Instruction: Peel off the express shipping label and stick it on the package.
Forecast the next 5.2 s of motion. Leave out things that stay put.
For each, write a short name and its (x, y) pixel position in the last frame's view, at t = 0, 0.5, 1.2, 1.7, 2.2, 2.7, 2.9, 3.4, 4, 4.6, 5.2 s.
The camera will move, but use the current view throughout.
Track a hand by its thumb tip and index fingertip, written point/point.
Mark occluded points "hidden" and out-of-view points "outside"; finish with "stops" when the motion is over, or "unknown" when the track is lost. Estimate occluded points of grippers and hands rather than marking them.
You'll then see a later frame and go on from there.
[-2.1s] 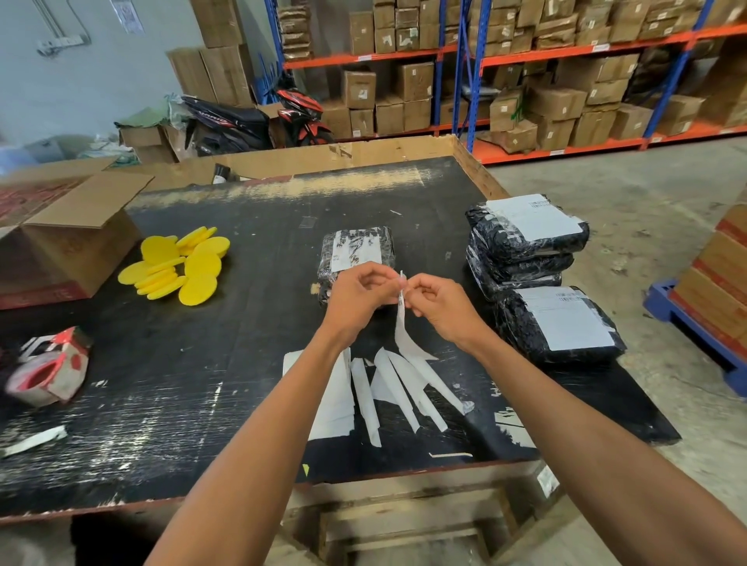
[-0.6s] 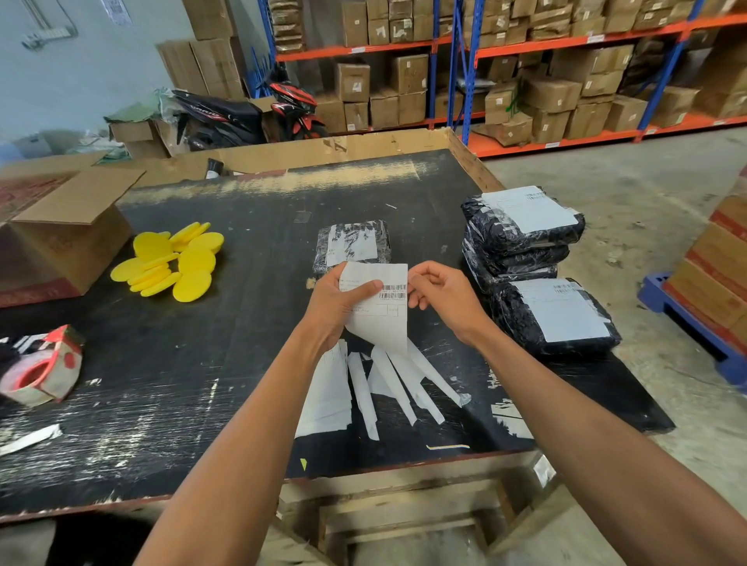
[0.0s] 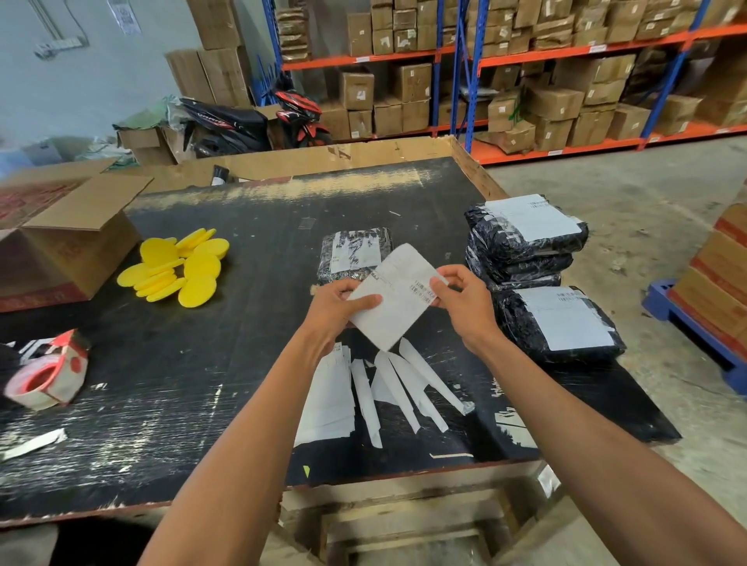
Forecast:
white shipping label: (394, 296) (394, 340) (381, 325) (380, 324) (382, 322) (404, 324) (410, 315) (418, 311) (412, 280) (348, 272) (387, 254)
white label backing sheet: hidden hidden hidden hidden hidden hidden hidden hidden (428, 315) (442, 302) (416, 372)
left hand: (381, 302)/(371, 294) (387, 316)/(387, 275) (388, 299)/(384, 291) (389, 301)/(385, 294) (391, 299)/(386, 293) (405, 290)/(378, 262) (405, 276)/(407, 279) (397, 280)/(403, 279) (396, 274)/(403, 273) (314, 269)/(313, 263) (360, 244)/(362, 243)
right hand: (432, 283)/(431, 280) (401, 324)/(397, 319) (418, 300)/(411, 303) (414, 303)/(410, 309) (413, 299)/(409, 306) (413, 291)/(408, 296) (413, 287)/(406, 294) (415, 294)/(410, 299) (414, 268)/(414, 280) (474, 327)/(475, 317) (444, 316)/(442, 326)

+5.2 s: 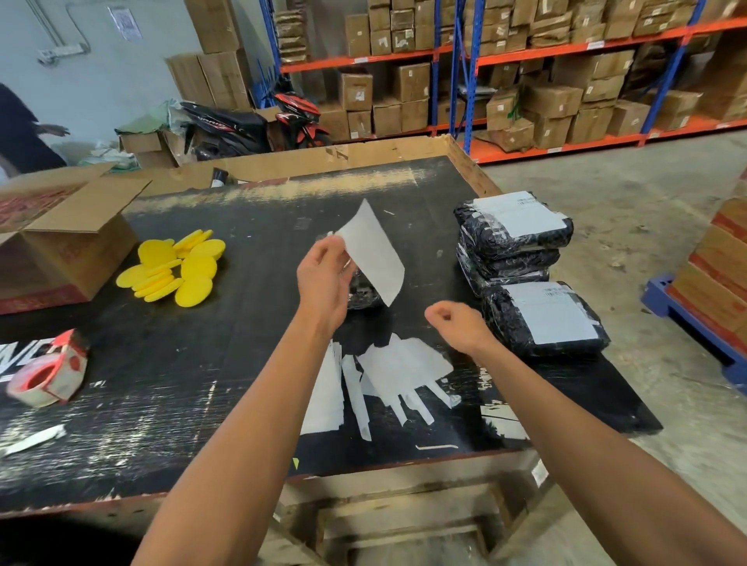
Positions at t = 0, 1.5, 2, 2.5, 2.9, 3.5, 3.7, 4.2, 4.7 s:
white shipping label: (372, 251) (343, 234) (345, 238) (349, 240) (348, 247) (354, 257) (354, 257) (358, 253) (409, 259)
black plastic-wrapped package: (360, 284) (360, 284) (360, 284) (360, 284) (360, 284) (362, 270) (362, 269) (361, 264) (403, 271)
left hand: (346, 242)/(348, 241) (323, 239)/(324, 239) (332, 251)/(328, 246) (335, 252)/(327, 239) (345, 252)/(353, 245) (326, 240)/(322, 230) (319, 246)/(316, 235) (322, 244)/(337, 244) (352, 285)/(353, 265)
right hand: (431, 312)/(430, 322) (359, 245)/(354, 225) (359, 248)/(352, 230) (358, 250)/(382, 220) (362, 249)/(353, 251) (372, 235)/(397, 238) (366, 230)/(380, 252) (382, 239)/(379, 257) (431, 246)/(424, 267)

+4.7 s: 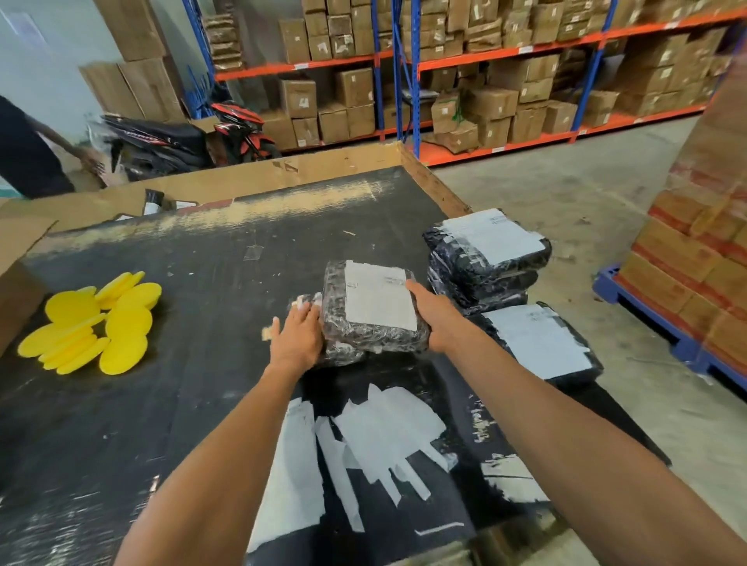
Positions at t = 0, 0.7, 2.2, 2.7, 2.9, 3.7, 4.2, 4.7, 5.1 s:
white shipping label: (379, 295) (547, 328) stops
black plastic-wrapped package: (373, 306) (544, 338) stops
white shipping label: (289, 473) (289, 473) (289, 473) (286, 462) (291, 444) (305, 416) (317, 377) (332, 398) (328, 400)
left hand: (316, 327)/(316, 303) (351, 371)/(334, 339) (269, 442)/(273, 413) (260, 440)/(258, 409) (248, 439)/(242, 412) (256, 440)/(255, 415) (310, 369)/(312, 357) (333, 374)/(329, 359) (335, 377)/(327, 363)
right hand: (403, 279)/(397, 301) (571, 296)/(567, 320) (325, 410)/(332, 426) (302, 434)/(314, 433) (309, 423)/(320, 423) (317, 386)/(328, 371) (337, 369)/(333, 351) (359, 357)/(353, 357) (364, 358)/(357, 363)

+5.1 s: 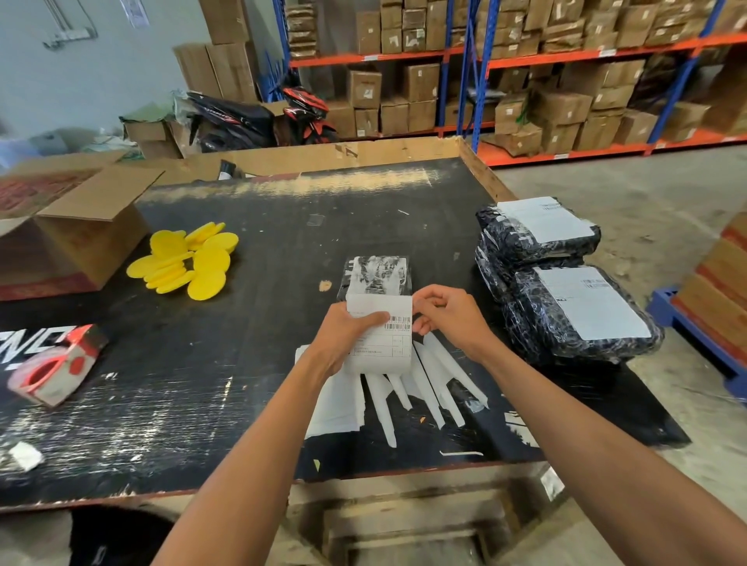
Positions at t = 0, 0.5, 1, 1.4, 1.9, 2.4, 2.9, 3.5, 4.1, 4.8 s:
white shipping label: (381, 334) (378, 333) (379, 334) (380, 330) (379, 329) (385, 332) (412, 328) (402, 284) (405, 278) (352, 266)
white label backing sheet: hidden hidden hidden hidden hidden hidden hidden (413, 318) (431, 319) (425, 354)
left hand: (388, 317)/(382, 307) (386, 316)/(382, 307) (387, 317)/(386, 308) (388, 313)/(386, 302) (387, 313)/(384, 302) (395, 310)/(388, 296) (406, 281)/(401, 284) (391, 281)/(396, 280) (375, 276)/(380, 274) (323, 266)/(327, 264)
right hand: (415, 305)/(409, 308) (412, 306)/(407, 308) (411, 306)/(403, 310) (414, 300)/(405, 303) (412, 304)/(405, 306) (408, 304)/(406, 308) (406, 287)/(401, 296) (412, 278)/(406, 279) (429, 287)/(435, 293) (466, 346)/(455, 345)

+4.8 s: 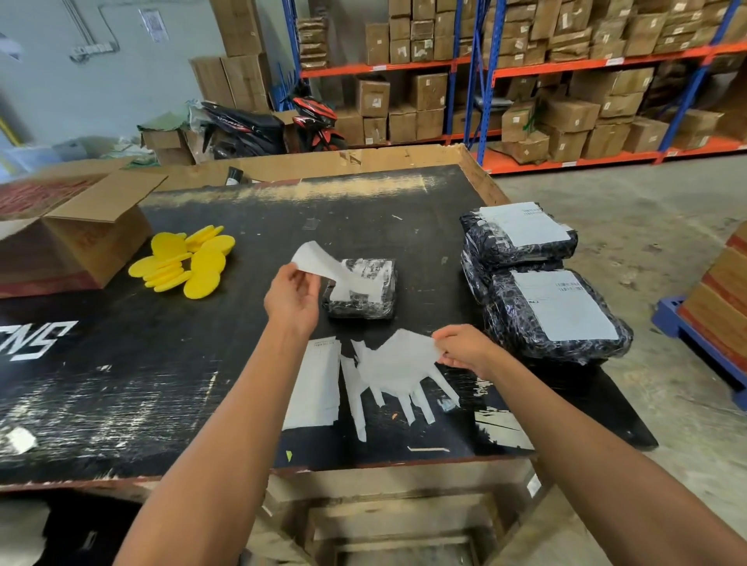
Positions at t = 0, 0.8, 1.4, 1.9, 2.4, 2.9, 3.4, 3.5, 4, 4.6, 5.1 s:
white shipping label: (330, 266) (420, 254) (358, 247) (352, 249) (353, 248) (353, 250) (344, 241) stops
black plastic-wrapped package: (362, 288) (362, 288) (362, 288) (362, 288) (362, 288) (362, 288) (362, 288) (362, 288) (358, 280) (365, 283) (365, 269)
white label backing sheet: (403, 354) (391, 343) stops
left hand: (301, 265)/(305, 264) (340, 257)/(354, 261) (342, 273)/(344, 269) (349, 285)/(345, 273) (355, 288)/(325, 260) (361, 277)/(365, 262) (362, 265)/(364, 251) (362, 266)/(364, 252) (364, 274)/(369, 260) (358, 267)/(344, 256) (342, 270)/(334, 263)
right hand: (442, 346)/(431, 345) (415, 270)/(416, 267) (376, 281)/(376, 265) (376, 289)/(375, 271) (373, 287)/(392, 265) (384, 274)/(378, 266) (380, 263)/(382, 250) (381, 259)/(383, 248) (392, 256)/(387, 260) (398, 259)/(406, 276) (366, 247)/(386, 255)

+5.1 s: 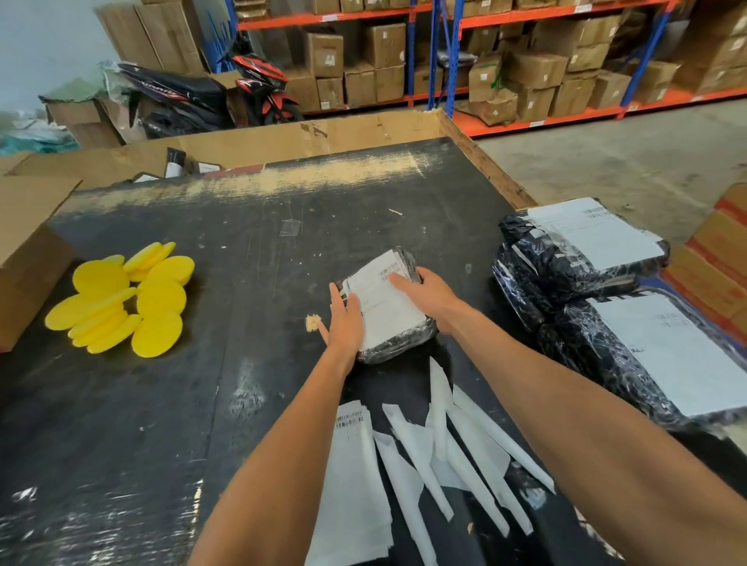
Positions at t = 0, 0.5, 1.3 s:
white shipping label: (384, 299) (591, 301) outside
black plastic-wrapped package: (389, 307) (472, 271) (638, 321)
left hand: (349, 300)/(335, 287) (434, 361)/(420, 346) (439, 382)/(418, 353)
right hand: (384, 273)/(403, 273) (512, 230)/(504, 242) (701, 291)/(679, 301)

